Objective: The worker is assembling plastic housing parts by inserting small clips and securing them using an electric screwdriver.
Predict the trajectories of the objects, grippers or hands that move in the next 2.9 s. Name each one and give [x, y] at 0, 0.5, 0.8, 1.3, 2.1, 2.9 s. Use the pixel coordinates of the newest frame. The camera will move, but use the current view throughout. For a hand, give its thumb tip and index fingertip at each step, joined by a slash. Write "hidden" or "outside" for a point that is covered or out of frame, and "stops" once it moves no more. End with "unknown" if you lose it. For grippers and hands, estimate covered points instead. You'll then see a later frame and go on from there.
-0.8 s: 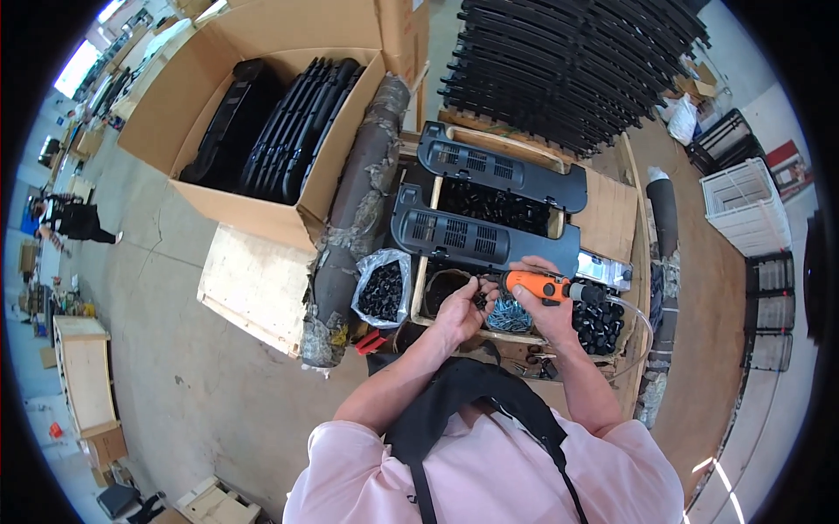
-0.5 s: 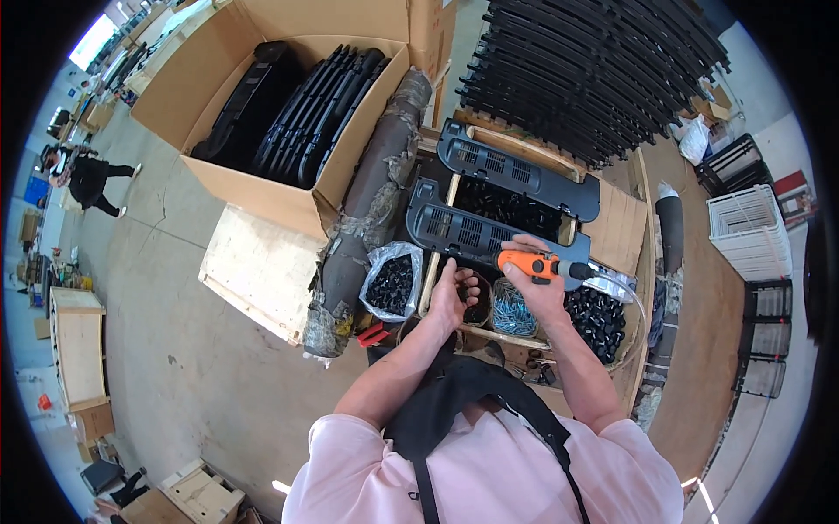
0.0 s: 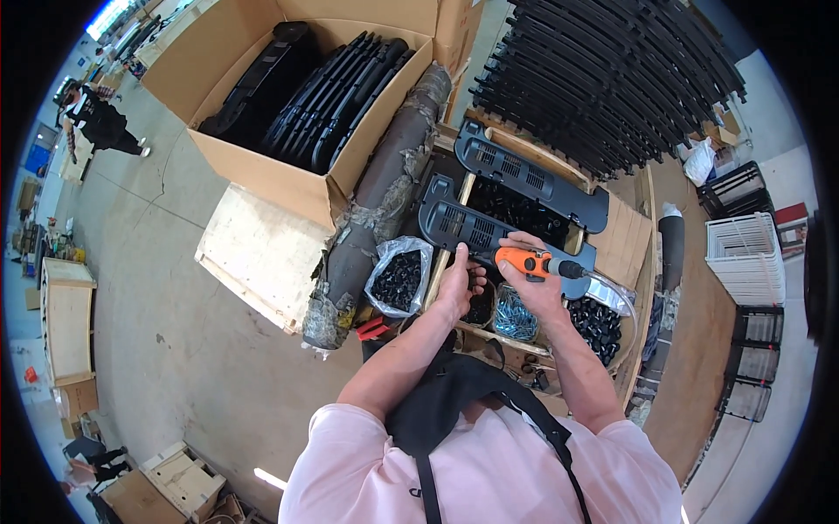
orange electric screwdriver: [534, 263] [528, 261] [518, 254] [529, 243] [563, 258] [559, 274]
left hand: [460, 245]/[480, 265] [462, 247]/[481, 267] [465, 245]/[483, 267] [473, 237]/[490, 259] [482, 265]/[488, 267] [472, 255]/[482, 262]
right hand: [502, 265]/[513, 237] [499, 263]/[505, 238] [491, 263]/[493, 242] [504, 252]/[503, 220] [546, 259]/[548, 234] [537, 275]/[543, 248]

